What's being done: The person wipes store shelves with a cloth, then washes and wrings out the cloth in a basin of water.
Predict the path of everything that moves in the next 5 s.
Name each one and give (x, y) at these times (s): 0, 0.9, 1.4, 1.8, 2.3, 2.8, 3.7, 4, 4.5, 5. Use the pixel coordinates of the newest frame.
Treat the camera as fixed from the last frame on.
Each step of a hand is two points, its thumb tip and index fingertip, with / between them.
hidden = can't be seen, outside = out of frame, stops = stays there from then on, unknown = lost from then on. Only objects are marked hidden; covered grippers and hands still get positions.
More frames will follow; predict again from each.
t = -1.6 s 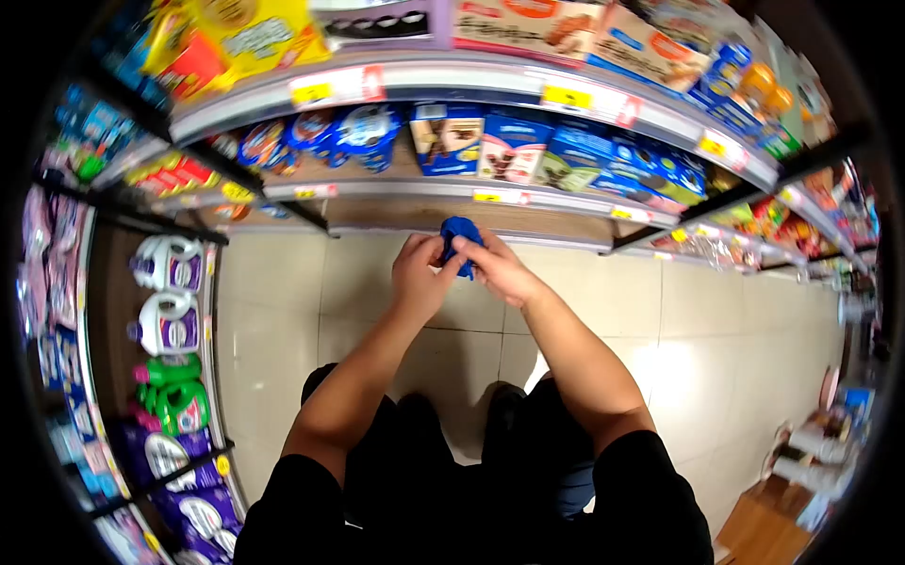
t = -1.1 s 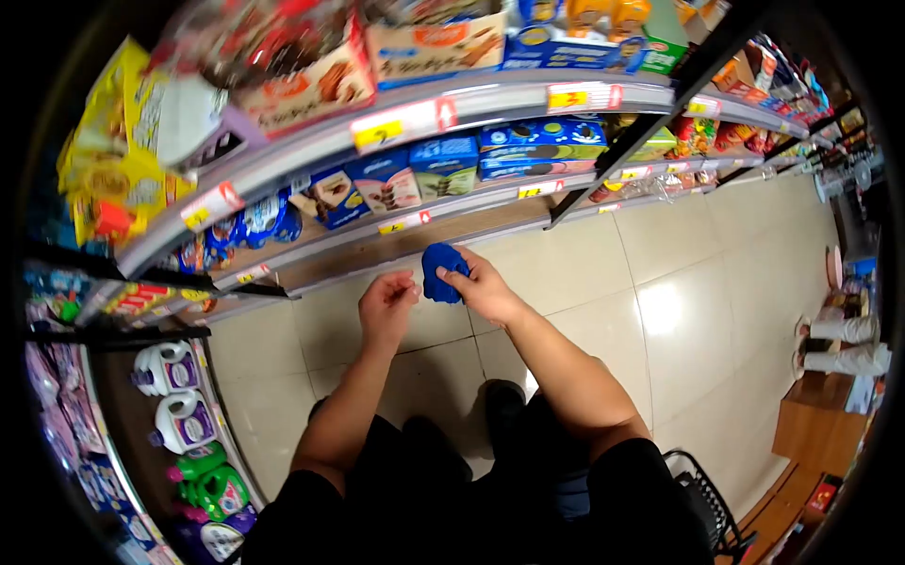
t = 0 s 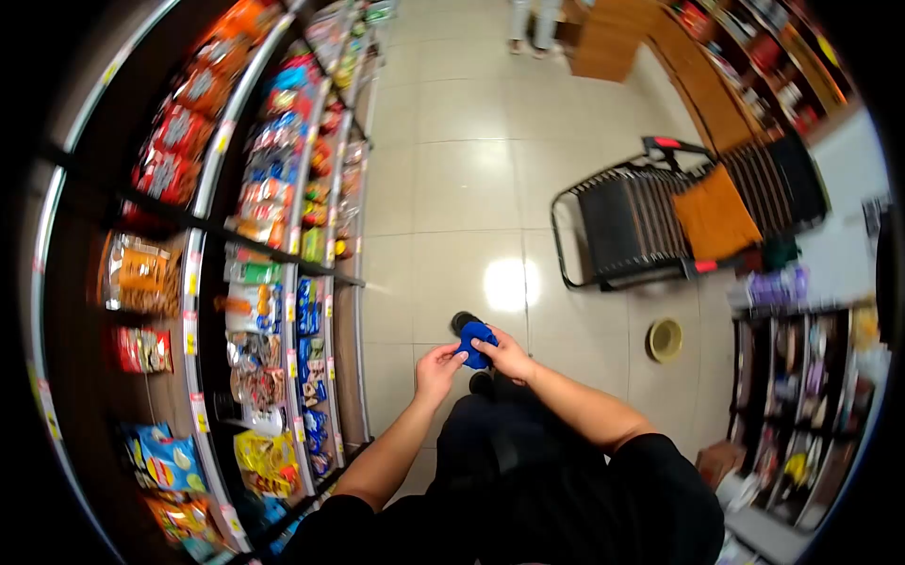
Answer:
blue cloth: (477, 345) (690, 420) (730, 406) (721, 378) (680, 350) (667, 336) (672, 341) (674, 344) (667, 339) (675, 343)
left hand: (464, 354)/(461, 346) (685, 396)/(681, 406) (740, 389)/(730, 392) (720, 363)/(715, 369) (680, 345)/(676, 339) (665, 339)/(668, 331) (672, 344)/(670, 343) (680, 347)/(676, 346) (671, 333)/(667, 329) (684, 342)/(678, 344)
right hand: (472, 343)/(468, 334) (697, 427)/(695, 415) (737, 409)/(731, 403) (729, 383)/(723, 380) (681, 354)/(682, 352) (664, 339)/(667, 333) (676, 336)/(671, 334) stops

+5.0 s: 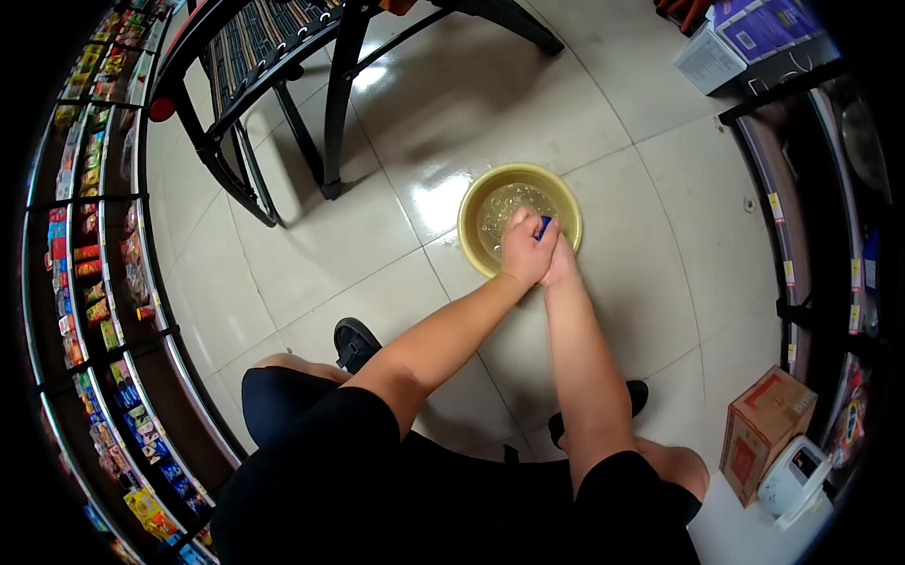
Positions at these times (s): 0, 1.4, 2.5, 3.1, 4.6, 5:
blue cloth: (542, 229) (527, 219) (535, 232) hidden (527, 222) (559, 199)
left hand: (556, 221)/(540, 234) (506, 192)/(502, 198) (543, 229)/(541, 216) (527, 198)/(524, 213) (518, 213)/(521, 203) (531, 195)/(532, 202)
right hand: (549, 216)/(529, 214) (544, 218)/(532, 221) (543, 180)/(511, 192) (541, 198)/(517, 198) (540, 198)/(536, 187) (612, 176)/(583, 153)

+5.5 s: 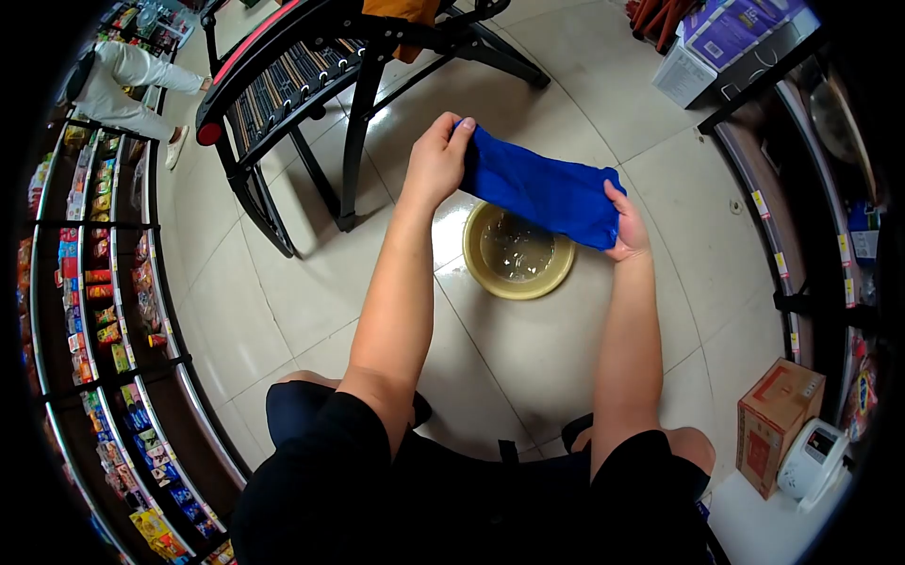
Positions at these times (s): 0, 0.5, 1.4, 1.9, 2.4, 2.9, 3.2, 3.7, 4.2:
blue cloth: (542, 188) (558, 190) (541, 185) (571, 180) (554, 202) (554, 192) (527, 188) (508, 195) (517, 182)
left hand: (473, 122)/(468, 138) (564, 157)/(560, 156) (596, 237)/(566, 175) (559, 201)/(561, 156) (531, 181)/(537, 142) (556, 192)/(549, 158) (581, 226)/(563, 172) (481, 161)/(530, 149) (476, 152)/(513, 133)
right hand: (604, 181)/(574, 177) (585, 159)/(544, 154) (589, 164)/(550, 165) (599, 159)/(561, 152) (575, 173)/(545, 174) (552, 178)/(526, 173) (571, 171)/(544, 165) (544, 151)/(508, 128) (596, 147)/(507, 139)

